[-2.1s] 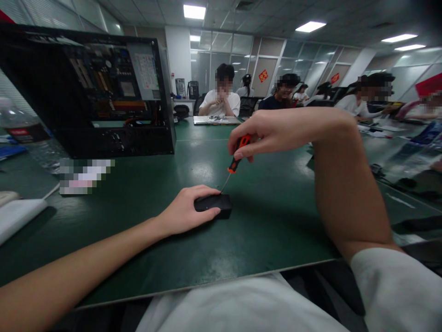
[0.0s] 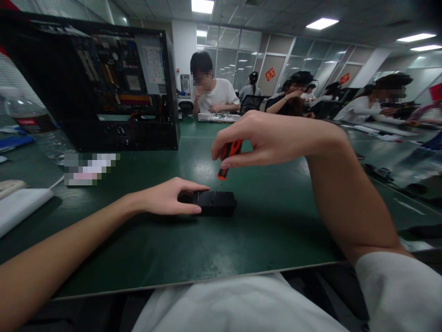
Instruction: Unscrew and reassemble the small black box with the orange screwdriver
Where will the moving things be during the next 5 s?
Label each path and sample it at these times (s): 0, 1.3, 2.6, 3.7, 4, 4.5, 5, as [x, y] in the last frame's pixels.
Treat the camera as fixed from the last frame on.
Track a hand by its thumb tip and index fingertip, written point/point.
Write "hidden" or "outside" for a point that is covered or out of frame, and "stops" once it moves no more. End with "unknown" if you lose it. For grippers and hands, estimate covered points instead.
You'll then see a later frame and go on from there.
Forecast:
orange and black screwdriver: [226, 165] [237, 175] [273, 185] [260, 187] [249, 193] [242, 193] [243, 188]
left hand: [202, 212]/[213, 192] [224, 215]/[229, 194] [225, 210]/[224, 197] [221, 207]/[223, 197] [222, 207]/[223, 195] [224, 214]/[224, 196] [224, 211]/[228, 196]
right hand: [221, 168]/[215, 164] [240, 179]/[232, 183] [267, 189]/[268, 189] [252, 184]/[260, 189] [243, 188]/[248, 195] [237, 186]/[240, 190] [237, 183]/[245, 188]

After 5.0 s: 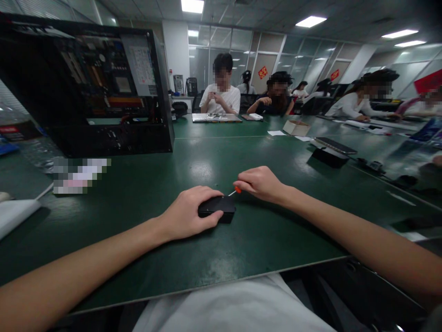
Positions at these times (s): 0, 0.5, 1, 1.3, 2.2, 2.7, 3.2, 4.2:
orange and black screwdriver: [240, 189] [237, 189] [239, 189] [235, 186] [232, 186] [231, 187] [232, 185] hidden
small black box with green circuit board: [217, 211] [214, 205] [217, 206] [216, 204] [217, 205] [217, 205] [214, 206] [224, 195]
flat black box lid: [217, 204] [213, 198] [215, 199] [215, 198] [215, 198] [216, 198] [193, 176] [196, 182]
left hand: [221, 214]/[225, 199] [210, 212]/[210, 197] [210, 210]/[213, 196] [211, 210]/[213, 195] [211, 210]/[214, 195] [212, 210]/[216, 194] [190, 173]/[191, 188] [194, 180]/[194, 178]
right hand: [233, 185]/[242, 189] [231, 185]/[239, 191] [236, 188]/[240, 190] [236, 194]/[233, 189] [234, 192]/[228, 188] [234, 190]/[227, 186] [233, 190]/[228, 183] [230, 205]/[222, 185]

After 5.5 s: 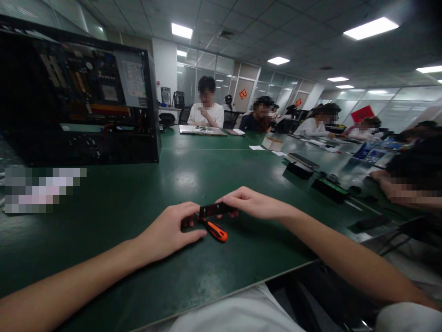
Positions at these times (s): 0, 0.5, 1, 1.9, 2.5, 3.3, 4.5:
orange and black screwdriver: [215, 231] [215, 231] [215, 231] [215, 231] [220, 230] [217, 232] [200, 188]
flat black box lid: [215, 209] [334, 181] [332, 184] [328, 182] [327, 182] [326, 182] [332, 185]
small black box with green circuit board: [299, 171] [299, 171] [299, 171] [299, 171] [299, 171] [299, 171] [216, 208]
left hand: [206, 233]/[208, 219] [207, 237]/[217, 219] [205, 235]/[215, 220] [207, 237]/[217, 221] [204, 233]/[217, 224] [203, 233]/[216, 225] [192, 198]/[197, 192]
right hand: [221, 200]/[218, 214] [331, 180]/[334, 177] [332, 183]/[332, 182] [333, 188]/[323, 182] [331, 188]/[326, 187] [335, 188]/[324, 187] [226, 212]/[227, 201]

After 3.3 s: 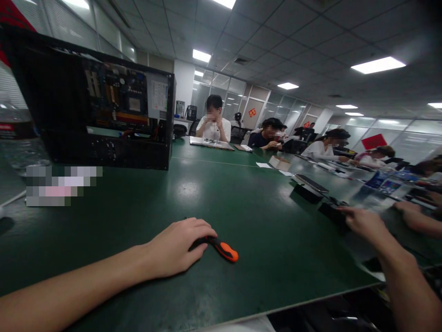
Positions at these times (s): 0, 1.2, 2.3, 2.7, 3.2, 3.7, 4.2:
orange and black screwdriver: [222, 248] [210, 200] [236, 196] [234, 197] stops
small black box with green circuit board: [307, 194] [221, 222] [214, 229] stops
flat black box lid: hidden [219, 214] [212, 221] stops
left hand: [206, 247]/[220, 241] [200, 209]/[204, 203] [210, 235]/[212, 218] [210, 235]/[212, 218] [210, 235]/[213, 219] [210, 235]/[213, 219] [209, 236]/[217, 220]
right hand: [347, 216]/[334, 213] [231, 228]/[233, 216] [240, 193]/[234, 192] [234, 197]/[230, 194] [235, 196]/[230, 193] [234, 192]/[231, 190] [235, 190]/[233, 188]

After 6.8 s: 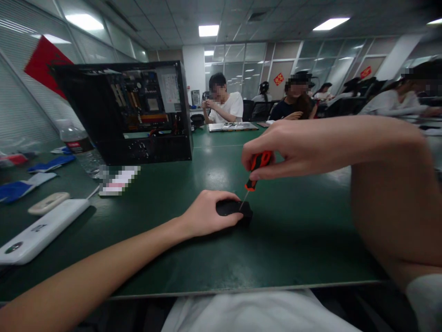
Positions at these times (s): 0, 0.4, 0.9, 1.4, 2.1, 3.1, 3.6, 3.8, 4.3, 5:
orange and black screwdriver: [254, 175] [255, 170] [252, 168] [248, 165] [289, 190] [289, 191] [289, 192] [289, 192] [265, 199] [259, 196]
small black box with green circuit board: [235, 213] [233, 215] [234, 215] [232, 212] [236, 213] [237, 213] [237, 214] [238, 213] [236, 212] [228, 207]
flat black box lid: [234, 207] [232, 209] [232, 208] [230, 206] [235, 209] [236, 210] [236, 210] [237, 209] [235, 209] [227, 201]
left hand: [242, 217]/[242, 206] [238, 219]/[239, 205] [239, 218]/[239, 205] [238, 218]/[239, 204] [248, 218]/[246, 205] [248, 220]/[245, 206] [249, 223]/[245, 205] [250, 222]/[245, 206] [246, 222]/[246, 204] [228, 212]/[226, 198]
right hand: [251, 179]/[251, 176] [251, 173]/[251, 170] [247, 170]/[248, 167] [246, 168]/[242, 167] [289, 196]/[276, 196] [289, 200]/[277, 198] [289, 199]/[277, 196] [285, 199]/[274, 197] [260, 209]/[264, 201] [255, 203]/[254, 196]

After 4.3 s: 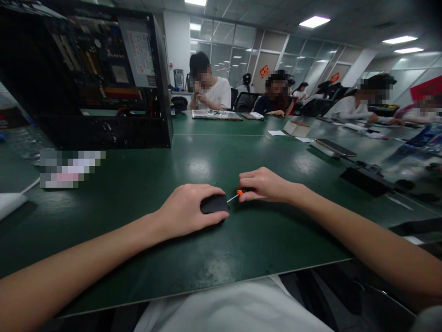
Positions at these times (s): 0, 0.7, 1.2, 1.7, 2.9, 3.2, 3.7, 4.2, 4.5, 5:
orange and black screwdriver: [244, 192] [239, 189] [238, 184] [244, 182] [240, 177] [236, 180] [235, 183] [227, 190] [235, 184] [232, 183]
small black box with green circuit board: [215, 207] [207, 201] [211, 203] [215, 208] [215, 207] [216, 208] [215, 210] stops
flat black box lid: [214, 203] [206, 194] [210, 197] [214, 201] [214, 200] [215, 202] [214, 203] [214, 203] [210, 193] [189, 180]
left hand: [224, 216]/[225, 197] [206, 206]/[205, 191] [210, 208]/[211, 192] [213, 213]/[215, 195] [214, 214]/[216, 195] [214, 214]/[216, 196] [213, 215]/[217, 197] [212, 216]/[216, 198] [210, 198]/[213, 191] [192, 178]/[192, 182]
right hand: [239, 202]/[243, 193] [234, 196]/[234, 188] [235, 187]/[235, 183] [241, 181]/[241, 178] [238, 179]/[234, 176] [235, 181]/[231, 178] [231, 183]/[229, 180] [225, 190]/[222, 187] [232, 185]/[229, 182] [231, 186]/[232, 182]

